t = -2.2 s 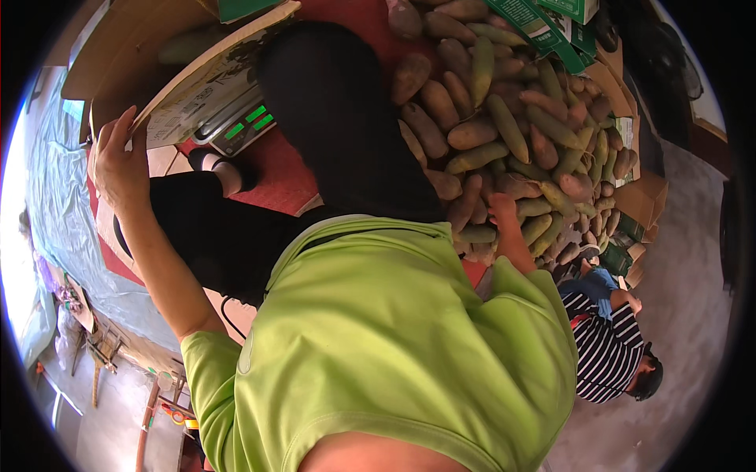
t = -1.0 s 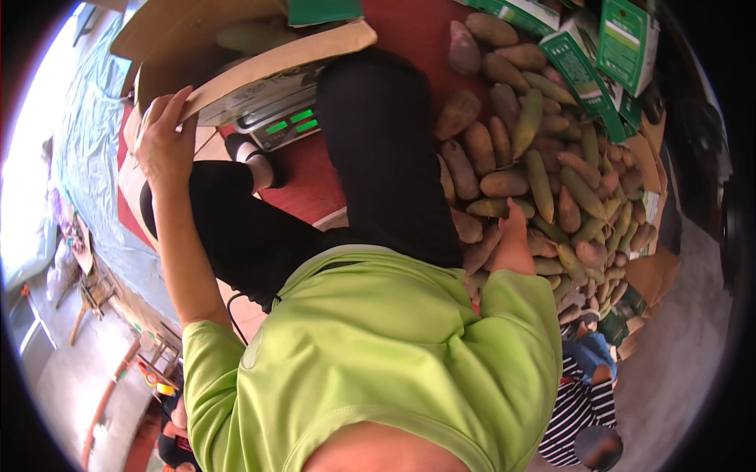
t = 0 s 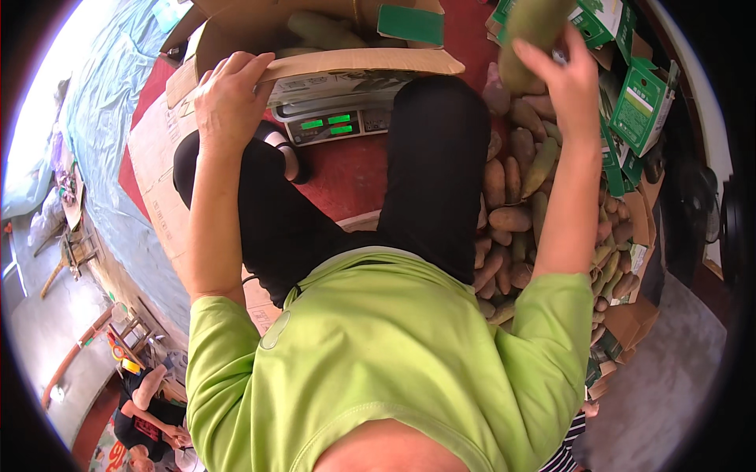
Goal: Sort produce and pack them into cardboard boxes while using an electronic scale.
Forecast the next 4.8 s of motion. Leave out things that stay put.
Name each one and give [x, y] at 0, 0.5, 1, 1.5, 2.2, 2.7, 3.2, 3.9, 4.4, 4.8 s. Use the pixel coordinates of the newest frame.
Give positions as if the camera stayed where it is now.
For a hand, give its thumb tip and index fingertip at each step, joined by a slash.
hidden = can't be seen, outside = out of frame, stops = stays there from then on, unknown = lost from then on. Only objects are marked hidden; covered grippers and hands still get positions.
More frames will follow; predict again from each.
green and white cardboard box with brown flaps: [319, 50] [319, 50] [319, 50] [319, 50] [307, 19] [322, 30] [319, 17] [143, 93] [153, 234] [214, 269]
green radish: [532, 35] [288, 37] [288, 37] [288, 37] [288, 37] [288, 37] [288, 37] [288, 37] [288, 37] hidden
left hand: [268, 79]/[271, 56] [267, 77]/[272, 55] [267, 75]/[269, 54] [265, 79]/[267, 58] [259, 77]/[263, 69] [161, 105]/[171, 101] [232, 85]/[215, 57] [127, 165]/[123, 164] [141, 297]/[139, 297] [172, 323]/[171, 319]
right hand: [522, 45]/[531, 17] outside [508, 179]/[511, 174] [499, 195]/[502, 191] outside [445, 17]/[439, 28] outside outside [152, 179]/[156, 171] [177, 182]/[180, 177]

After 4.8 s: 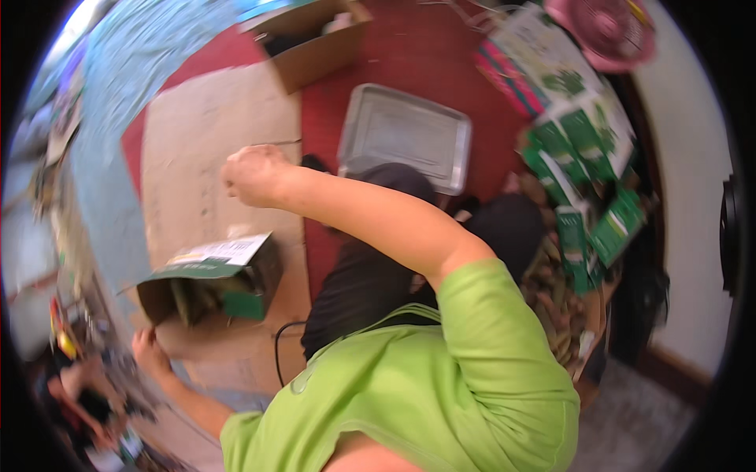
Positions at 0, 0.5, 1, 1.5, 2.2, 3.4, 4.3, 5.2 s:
green and white cardboard box with brown flaps: [213, 289] [244, 279] [212, 305] [212, 305] [212, 305] [212, 305] [212, 305] hidden
green and white cardboard box with yellow handles: [619, 224] [619, 224] [619, 224] [626, 217] [626, 224] [601, 160] [445, 111] [462, 126]
left hand: [152, 334]/[151, 329] [164, 227]/[163, 218] [459, 189]/[468, 180] [414, 182]/[414, 173] [418, 187]/[421, 177] [426, 145]/[455, 87] [417, 156]/[426, 150] [400, 133]/[396, 121]
right hand: [238, 191]/[239, 186] [484, 122]/[483, 120] [559, 209]/[566, 206] [603, 202]/[616, 210] [614, 228]/[616, 233] [632, 238]/[622, 232] [515, 151]/[502, 148] [507, 316]/[521, 313]

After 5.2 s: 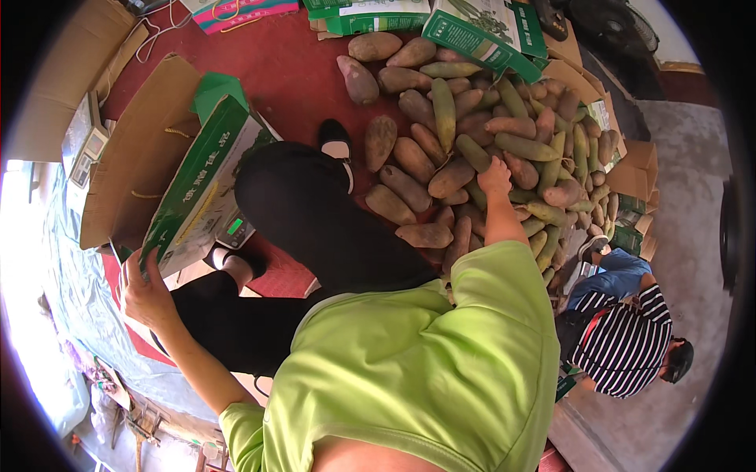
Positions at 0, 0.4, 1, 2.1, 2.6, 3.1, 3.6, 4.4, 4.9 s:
green and white cardboard box with yellow handles: [177, 165] [177, 171] [167, 180] [169, 169] [169, 169] [169, 169] [169, 169] [169, 169] [174, 163]
dark green radish: [476, 155] [480, 160] [420, 119] hidden hidden hidden hidden hidden [202, 159]
long yellow-green radish: [443, 113] [443, 113] [443, 113] [443, 113] [443, 113] [444, 113] [435, 102] [368, 110] [379, 103]
left hand: [149, 252]/[140, 253] [149, 256]/[142, 246] [154, 246]/[153, 244] [154, 252]/[151, 248] [147, 254]/[144, 250] [147, 249]/[145, 245] [152, 249]/[149, 246] stops
right hand: [480, 175]/[493, 157] [479, 180]/[494, 168] [427, 143]/[433, 130] [227, 104]/[223, 90] [444, 155]/[447, 151] [433, 157]/[437, 153] [455, 111]/[460, 101] [420, 134]/[421, 128] [355, 119]/[348, 110]

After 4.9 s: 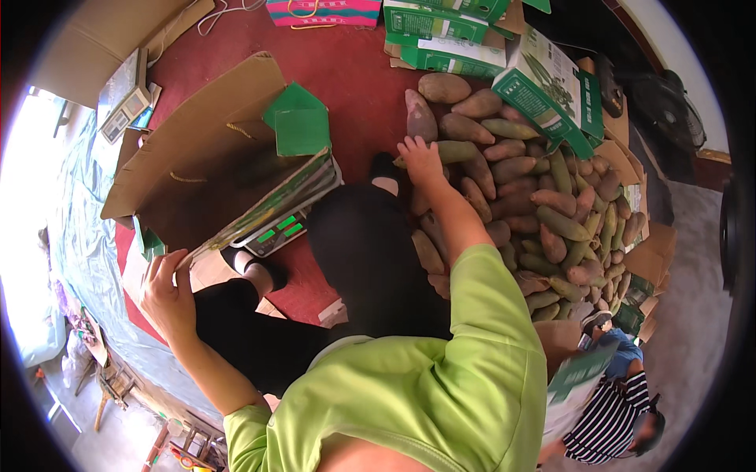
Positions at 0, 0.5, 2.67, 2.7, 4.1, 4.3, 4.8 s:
long yellow-green radish: [443, 152] [432, 150] [471, 221] [471, 218] hidden hidden hidden
right hand: [412, 158]/[406, 147] [418, 161]/[415, 151] [464, 232]/[483, 215] [464, 231]/[483, 215] [480, 198]/[490, 186] [512, 232]/[529, 225] [509, 235]/[530, 231]

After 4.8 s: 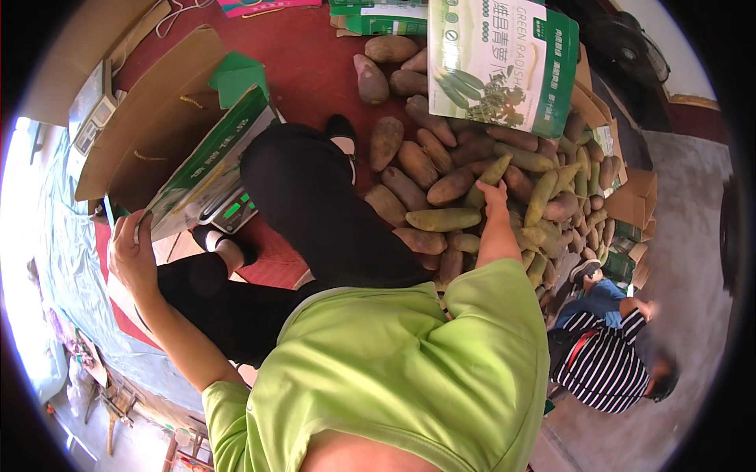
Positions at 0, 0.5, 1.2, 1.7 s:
tapered green radish: [488, 181] [486, 182] [418, 75] [133, 173]
right hand: [479, 184]/[501, 180] [470, 186]/[493, 179] [417, 93]/[434, 56] [180, 98]/[154, 53]

